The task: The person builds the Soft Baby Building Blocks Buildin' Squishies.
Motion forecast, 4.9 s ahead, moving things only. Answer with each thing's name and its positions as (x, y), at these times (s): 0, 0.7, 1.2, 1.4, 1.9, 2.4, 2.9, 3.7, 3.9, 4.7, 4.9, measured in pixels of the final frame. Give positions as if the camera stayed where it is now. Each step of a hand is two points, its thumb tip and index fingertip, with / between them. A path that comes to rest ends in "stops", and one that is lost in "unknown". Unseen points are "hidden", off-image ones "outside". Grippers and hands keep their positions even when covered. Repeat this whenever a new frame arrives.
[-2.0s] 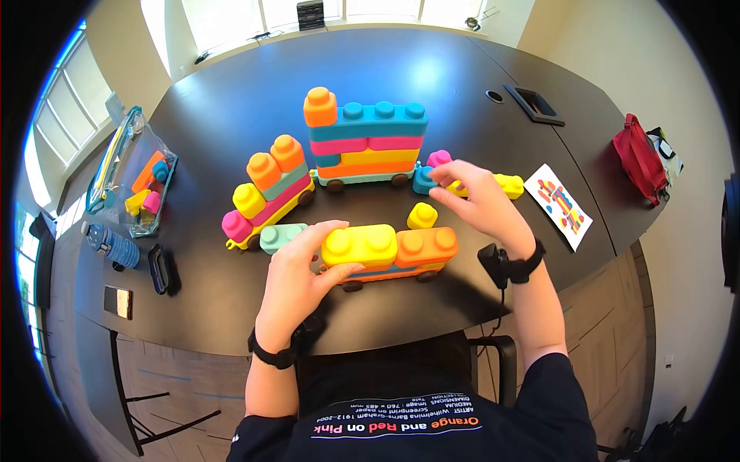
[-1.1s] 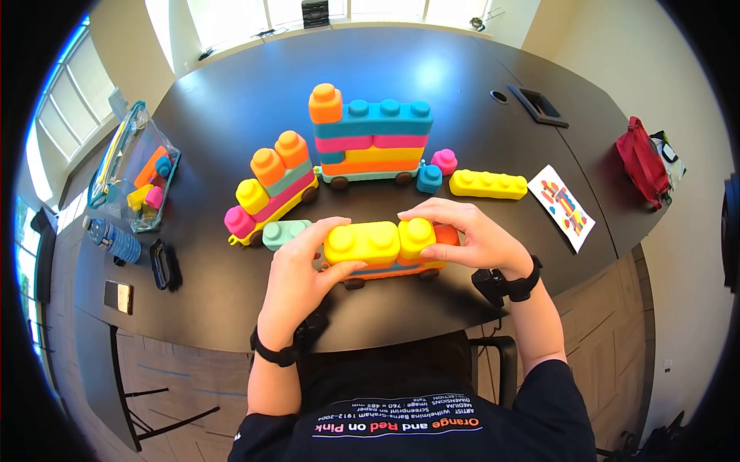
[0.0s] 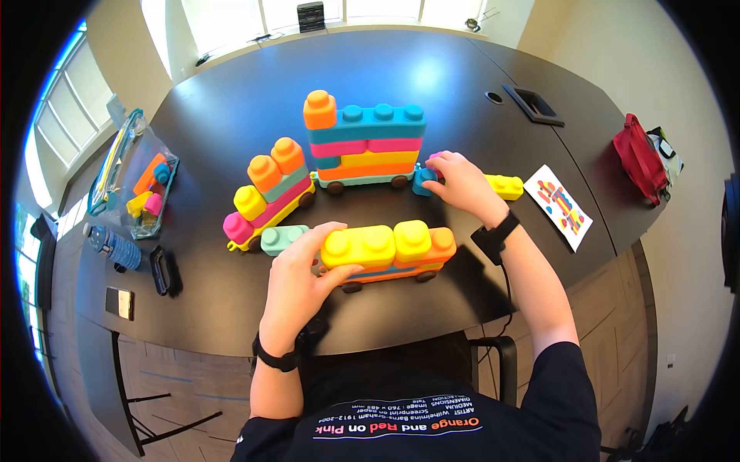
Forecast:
small teal one-stud block: (424, 181) (444, 233) (443, 239) (441, 239) (433, 256) stops
long yellow four-stud block: (493, 186) (493, 186) (493, 186) (493, 186) (493, 186) (470, 179) (381, 228) (386, 235) (392, 234) (387, 236) (385, 236)
left hand: (357, 264)/(340, 224) (356, 263)/(339, 225) (353, 267)/(338, 224) (354, 265)/(337, 224) (350, 266)/(335, 224) (355, 266)/(338, 224) (344, 243)/(330, 192) (338, 242)/(331, 210) (339, 242)/(330, 209) (281, 243)/(284, 221) (286, 236)/(290, 210)
right hand: (428, 178)/(430, 160) (442, 235)/(440, 209) (436, 247)/(440, 218) (435, 247)/(438, 219) (456, 227)/(452, 194) (490, 197)/(489, 168) (420, 249)/(415, 197) (432, 233)/(428, 206) (432, 235)/(429, 199) (436, 237)/(435, 204) (436, 236)/(435, 203)

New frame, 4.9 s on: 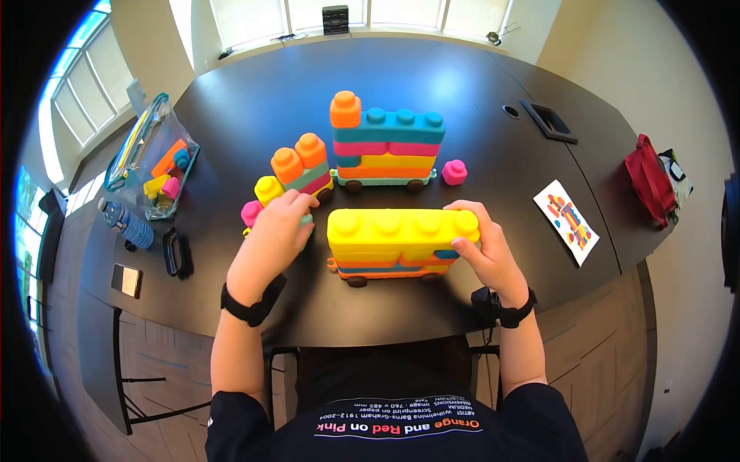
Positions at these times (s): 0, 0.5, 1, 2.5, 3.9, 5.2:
block wagon with orange base: (392, 261) (391, 261) (396, 260) (394, 260) (487, 184) (482, 190)
small yellow one-stud block: (417, 253) (417, 253) (417, 253) (417, 253) (516, 176) (502, 187)
small teal one-stud block: (445, 253) (445, 253) (445, 253) (445, 253) (536, 188) (521, 201)
long yellow four-stud block: (402, 229) (402, 229) (409, 238) (402, 244) (508, 161) (497, 169)
mint green two-stud block: (303, 222) (301, 244) (410, 205) (400, 217) (525, 142) (510, 150)
small pink one-stud block: (454, 172) (454, 172) (454, 172) (467, 210) (561, 161) (545, 174)
left hand: (303, 226)/(310, 202) (313, 255)/(289, 222) (386, 221)/(410, 192) (364, 245)/(357, 207) (274, 201)/(268, 166) (169, 221)/(142, 204)
right hand: (448, 236)/(449, 205) (447, 237)/(448, 206) (444, 237)/(445, 207) (471, 223)/(464, 182) (516, 192)/(522, 169) (584, 213)/(600, 190)

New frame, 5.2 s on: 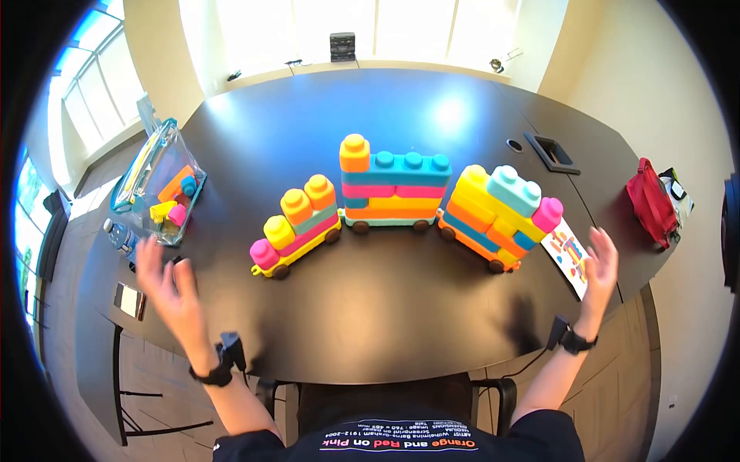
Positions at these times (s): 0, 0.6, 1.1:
left hand: (178, 257)/(150, 237) (102, 350)/(88, 373) (94, 371)/(88, 393)
right hand: (586, 251)/(602, 227) (669, 338)/(675, 337) (672, 365)/(676, 367)

